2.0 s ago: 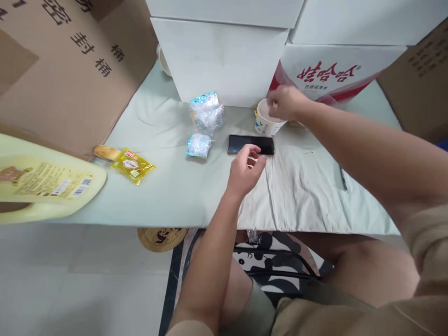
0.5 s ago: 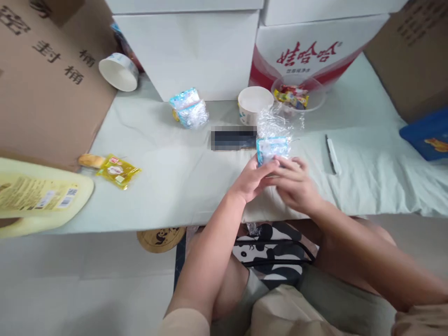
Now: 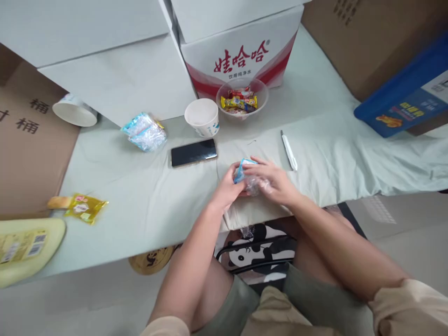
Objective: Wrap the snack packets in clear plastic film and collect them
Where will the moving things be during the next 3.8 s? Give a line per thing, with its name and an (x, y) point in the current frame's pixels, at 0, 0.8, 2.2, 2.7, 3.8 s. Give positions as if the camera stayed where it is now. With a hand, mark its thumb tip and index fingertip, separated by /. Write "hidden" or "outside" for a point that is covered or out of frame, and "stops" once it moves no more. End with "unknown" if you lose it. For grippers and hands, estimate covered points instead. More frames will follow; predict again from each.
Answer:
blue and yellow snack packet bundle: (246, 171) (232, 164) (241, 177) (238, 179) (242, 200)
clear plastic film sheet: (253, 180) (235, 166) (232, 176) (231, 180) (229, 209)
white utility knife: (289, 151) (282, 150) (277, 155) stops
left hand: (255, 180)/(247, 166) (235, 171)/(229, 155) (224, 172)/(218, 167) (211, 181)/(207, 170) (212, 197)/(211, 194)
right hand: (251, 179)/(240, 172) (286, 154)/(285, 147) (249, 182)/(243, 167) (265, 172)/(260, 154) (255, 212)/(248, 210)

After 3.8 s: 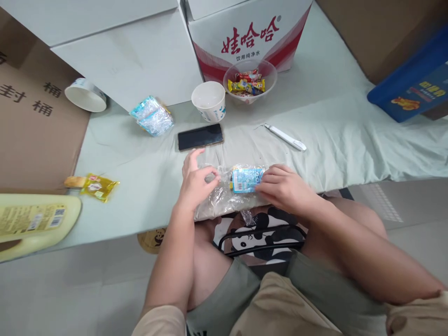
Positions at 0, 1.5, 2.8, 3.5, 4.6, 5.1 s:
blue and yellow snack packet bundle: (247, 179) (267, 73) (244, 82) stops
clear plastic film sheet: (234, 187) (235, 177) (238, 174) (238, 174) (242, 161) (245, 176)
left hand: (217, 179)/(216, 175) (203, 158)/(211, 165) (211, 177)/(213, 170) (195, 159)/(193, 156) (229, 162)/(232, 155) (228, 161)/(227, 166)
right hand: (259, 192)/(253, 191) (265, 74)/(277, 66) (264, 164)/(263, 167) (269, 162)/(272, 145) (255, 159)/(249, 151) (265, 150)/(259, 140)

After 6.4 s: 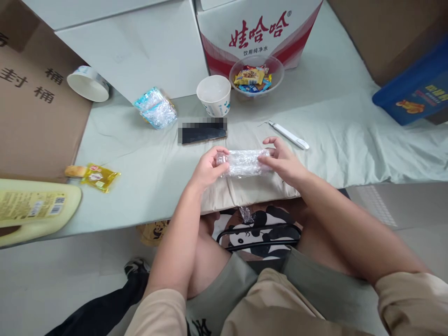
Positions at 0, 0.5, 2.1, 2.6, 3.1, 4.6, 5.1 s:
blue snack packet bundle: (160, 113) (160, 113) (160, 113) (162, 112) hidden (238, 159) (241, 160)
clear plastic film sheet: (245, 162) (250, 153) hidden hidden hidden hidden hidden
clear plastic film sheet: (162, 114) (162, 114) (162, 114) (163, 113) hidden (241, 160) (236, 159)
white utility knife: (290, 136) (290, 136) (290, 136) (290, 136) (290, 136) (272, 133) (274, 131)
left hand: (228, 163)/(227, 154) (250, 162)/(245, 148) unknown
right hand: (259, 155)/(263, 146) (251, 157)/(255, 161) (246, 139)/(243, 141) (241, 157)/(239, 160) (246, 152)/(241, 153) (279, 136)/(276, 130) (251, 165)/(243, 152)

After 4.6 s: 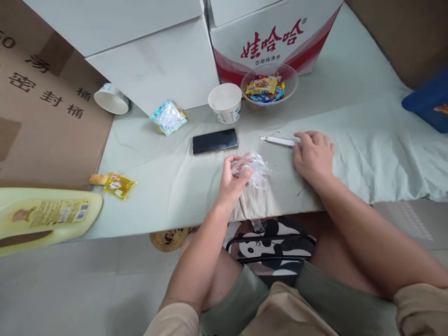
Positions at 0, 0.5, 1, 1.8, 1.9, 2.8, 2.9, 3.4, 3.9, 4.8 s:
blue snack packet bundle: (251, 170) (255, 170) (257, 167) (261, 184) (262, 187) (255, 188) (256, 189) (264, 187) (297, 72) (283, 78)
clear plastic film sheet: (253, 171) (250, 169) (250, 166) (259, 194) (258, 194) (236, 191) (236, 192) (231, 184) (237, 183) (253, 186)
left hand: (250, 167)/(238, 157) (240, 164)/(237, 166) (213, 168)/(213, 165) (232, 200)/(235, 195) (231, 199)/(233, 192) (212, 156)/(211, 162) (210, 157)/(210, 162) (195, 157)/(199, 160) (204, 155)/(205, 159) (230, 177)/(233, 171)
right hand: (294, 145)/(291, 139) (263, 177)/(256, 162) (295, 153)/(287, 144) (288, 193)/(276, 191) (286, 187)/(275, 181) (255, 191)/(246, 175) (255, 191)/(246, 177) (262, 187)/(262, 179) (288, 58)/(290, 71) (275, 186)/(267, 178)

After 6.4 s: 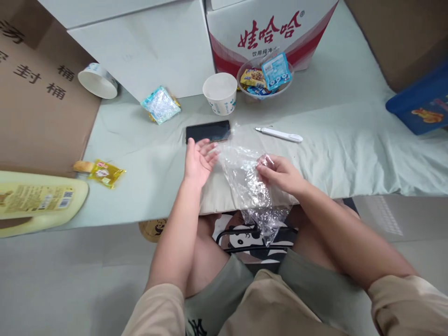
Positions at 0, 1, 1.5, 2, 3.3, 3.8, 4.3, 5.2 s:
light blue and green snack packet: (160, 105) (160, 105) (160, 105) (160, 105) (160, 105) (160, 105) (160, 105) (241, 133)
clear plastic film sheet: (252, 185) (241, 176) (242, 175) (241, 166) (258, 166) (218, 70) hidden hidden
clear plastic film wrap: (161, 105) (161, 105) (161, 105) (161, 105) (161, 105) (161, 105) (161, 105) (242, 131)
left hand: (195, 135)/(209, 142) (224, 174)/(223, 176) (231, 173)/(226, 152) (235, 163)/(232, 161) (259, 166)/(257, 170) (230, 150)/(232, 153) (224, 155)/(223, 159) (234, 166)/(226, 177)
right hand: (252, 167)/(258, 174) (262, 164)/(262, 171) (250, 169)/(256, 143) (252, 167)/(250, 165) (258, 168)/(265, 157) (227, 84)/(227, 82) (186, 76)/(191, 81) (229, 129)/(241, 138)

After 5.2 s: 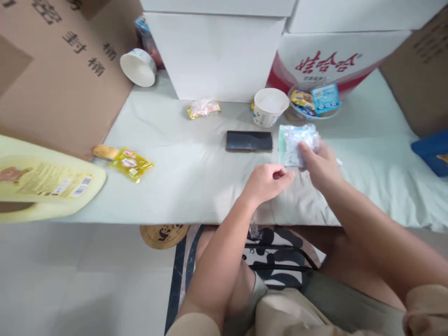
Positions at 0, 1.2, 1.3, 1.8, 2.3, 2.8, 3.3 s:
light blue and green snack packet: (298, 146) (284, 167) (286, 168) (274, 164) (293, 176) (289, 175) (301, 175)
clear plastic film wrap: (300, 144) (285, 166) (286, 168) (274, 163) (275, 169) (274, 173) (284, 172)
white utility knife: hidden (303, 162) (291, 171) (316, 163) stops
left hand: (295, 176)/(282, 186) (288, 173)/(276, 145) (290, 175)/(277, 145) (272, 164)/(270, 160) (257, 162)/(254, 154) (261, 178)/(261, 167) (277, 181)/(275, 190)
right hand: (294, 140)/(297, 150) (330, 170)/(316, 163) (324, 175)/(308, 169) (330, 176)/(322, 169) (333, 176)/(325, 175) (328, 179)/(322, 177) (318, 194)/(308, 176)

